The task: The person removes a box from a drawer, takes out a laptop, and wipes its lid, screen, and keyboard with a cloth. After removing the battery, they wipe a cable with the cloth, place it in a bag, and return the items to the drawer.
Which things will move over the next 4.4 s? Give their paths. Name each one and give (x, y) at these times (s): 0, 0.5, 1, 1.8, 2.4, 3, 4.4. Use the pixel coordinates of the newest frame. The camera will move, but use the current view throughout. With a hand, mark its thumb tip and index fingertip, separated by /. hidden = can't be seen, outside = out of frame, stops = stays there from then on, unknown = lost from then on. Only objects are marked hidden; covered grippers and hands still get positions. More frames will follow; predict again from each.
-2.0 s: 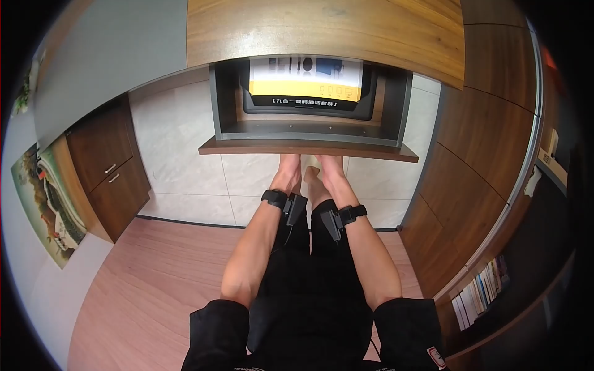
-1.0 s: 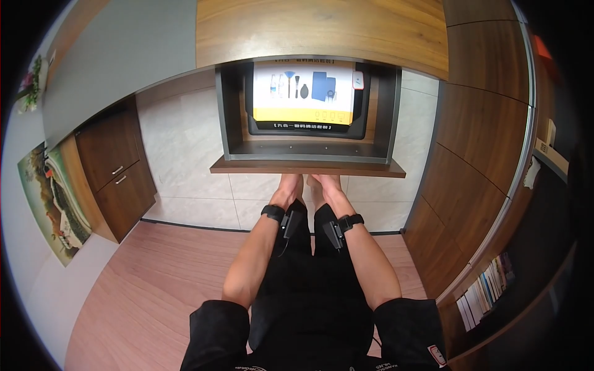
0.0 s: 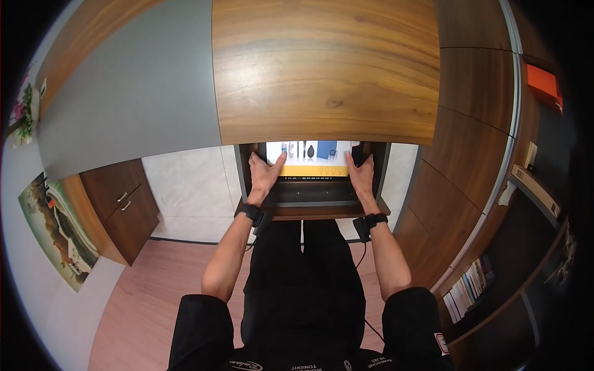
yellow and white cleaning kit box: (310, 155) (310, 158) (309, 158) (309, 159) (307, 159) (313, 197) (315, 62)
black Acer laptop: (311, 161) (310, 165) (309, 164) (310, 164) (308, 165) (313, 203) (315, 72)
left hand: (284, 156)/(251, 153) (281, 150)/(257, 147) (280, 150)/(260, 147) (278, 150)/(264, 148) (280, 146)/(254, 146) (279, 201)/(262, 202) (260, 58)/(235, 85)
right hand: (346, 154)/(370, 154) (344, 148)/(361, 146) (342, 146)/(359, 144) (348, 144)/(360, 142) (351, 143)/(370, 155) (362, 186)/(377, 194) (388, 56)/(388, 82)

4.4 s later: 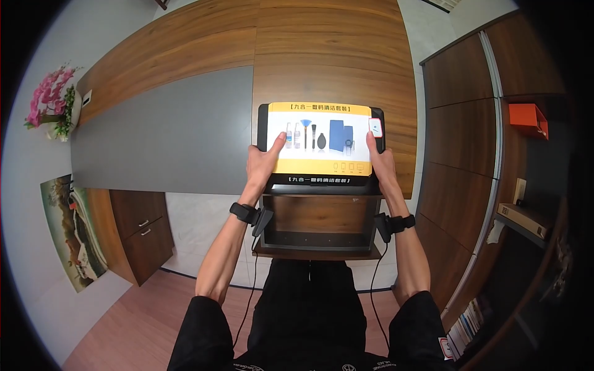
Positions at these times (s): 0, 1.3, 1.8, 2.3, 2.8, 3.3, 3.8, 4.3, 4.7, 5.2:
wooden drawer with grey sides: (319, 218) (319, 218) (319, 218) (321, 217) (326, 205) (327, 199) hidden hidden hidden hidden
left hand: (283, 138)/(264, 151) (285, 141)/(261, 154) (216, 226)/(222, 238) (237, 236)/(262, 238) (228, 210)/(254, 214) (223, 189)/(254, 194) (222, 184)/(245, 179) (221, 184)/(246, 177) (221, 181)/(227, 196) (282, 132)/(272, 144)
right hand: (366, 135)/(371, 152) (367, 139)/(373, 151) (406, 240)/(403, 244) (397, 239)/(375, 241) (406, 213)/(378, 214) (415, 198)/(388, 205) (411, 187)/(390, 190) (415, 188)/(389, 187) (401, 184)/(388, 206) (375, 143)/(372, 164)

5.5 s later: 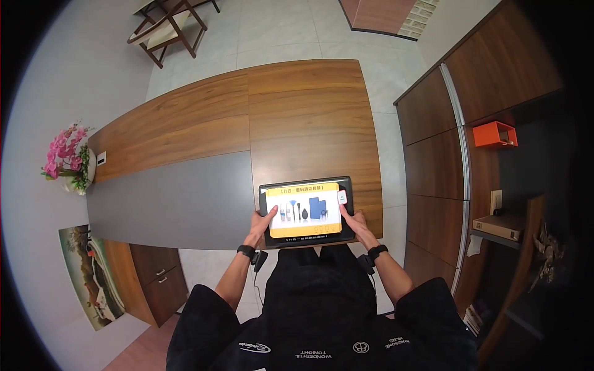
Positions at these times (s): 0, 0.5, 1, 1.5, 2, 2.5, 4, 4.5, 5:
yellow and white cleaning kit box: (303, 210) (305, 210) (305, 212) (335, 227) (422, 225) (438, 152) outside outside outside
black Acer laptop: (307, 212) (307, 214) (307, 214) (333, 225) (414, 223) (431, 157) outside outside outside
left hand: (277, 207)/(265, 211) (276, 207)/(270, 213) (277, 208)/(275, 213) (301, 227)/(297, 225) (402, 227)/(391, 225) (422, 145)/(405, 147) outside outside outside
right hand: (340, 206)/(349, 214) (342, 204)/(343, 220) (344, 208)/(344, 217) (380, 223)/(382, 228) (456, 220)/(448, 223) (467, 154)/(460, 161) outside outside outside

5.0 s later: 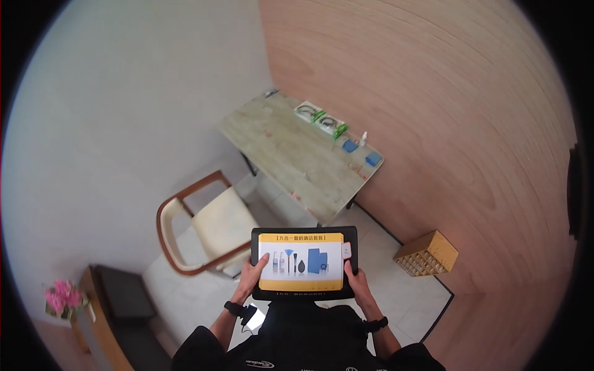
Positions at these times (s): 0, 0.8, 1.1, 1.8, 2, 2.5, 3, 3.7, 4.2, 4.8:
yellow and white cleaning kit box: (302, 262) (304, 161) (287, 153) (285, 149) stops
black Acer laptop: (304, 264) (303, 174) (288, 166) (285, 160) stops
left hand: (266, 257)/(263, 256) (283, 146)/(278, 156) (269, 140)/(265, 150) (274, 133)/(272, 139) (275, 133)/(273, 139) (275, 132)/(273, 140) (274, 133)/(264, 140) stops
right hand: (347, 262)/(344, 269) (336, 169)/(330, 185) (314, 159)/(309, 173) (302, 159)/(299, 173) (304, 159)/(301, 174) (303, 155)/(299, 170) (303, 159)/(303, 175) (303, 160)/(308, 178) stops

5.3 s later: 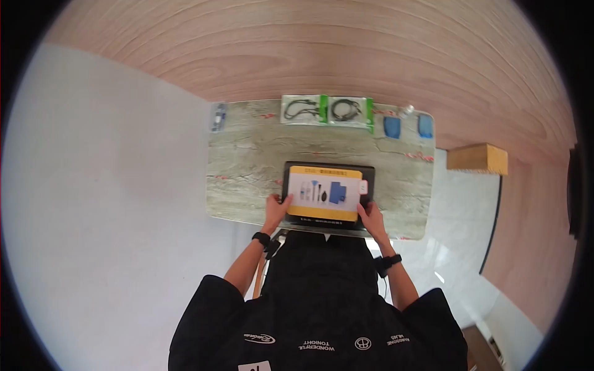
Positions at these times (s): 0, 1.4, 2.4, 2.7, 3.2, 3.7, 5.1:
yellow and white cleaning kit box: (324, 194) (239, 161) (235, 165) (222, 157) (234, 161) stops
left hand: (292, 196)/(278, 197) (218, 169)/(219, 169) (208, 174)/(211, 181) (185, 160)/(197, 160) (220, 179)/(229, 188) (219, 179)/(227, 182) (287, 189)/(289, 188)
right hand: (359, 206)/(368, 204) (259, 168)/(268, 173) (256, 174)/(274, 172) (252, 149)/(258, 149) (257, 137)/(262, 136) (253, 132)/(258, 131) (366, 186)/(373, 191)

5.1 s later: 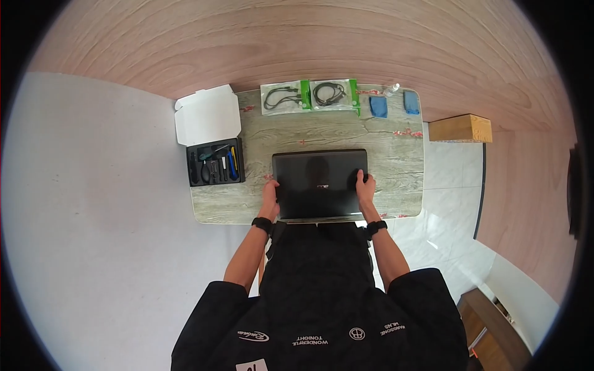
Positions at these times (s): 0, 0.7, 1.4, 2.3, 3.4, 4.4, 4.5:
left hand: (278, 184)/(279, 183) (265, 179)/(265, 178) (273, 183)/(263, 175) (276, 200)/(263, 181) (275, 203)/(265, 188) (275, 178)/(262, 163) (278, 175)/(265, 159)
right hand: (359, 170)/(365, 174) (349, 165)/(355, 171) (348, 171)/(362, 165) (340, 199)/(353, 174) (341, 210)/(353, 187) (358, 171)/(363, 156) (368, 149)/(375, 136)

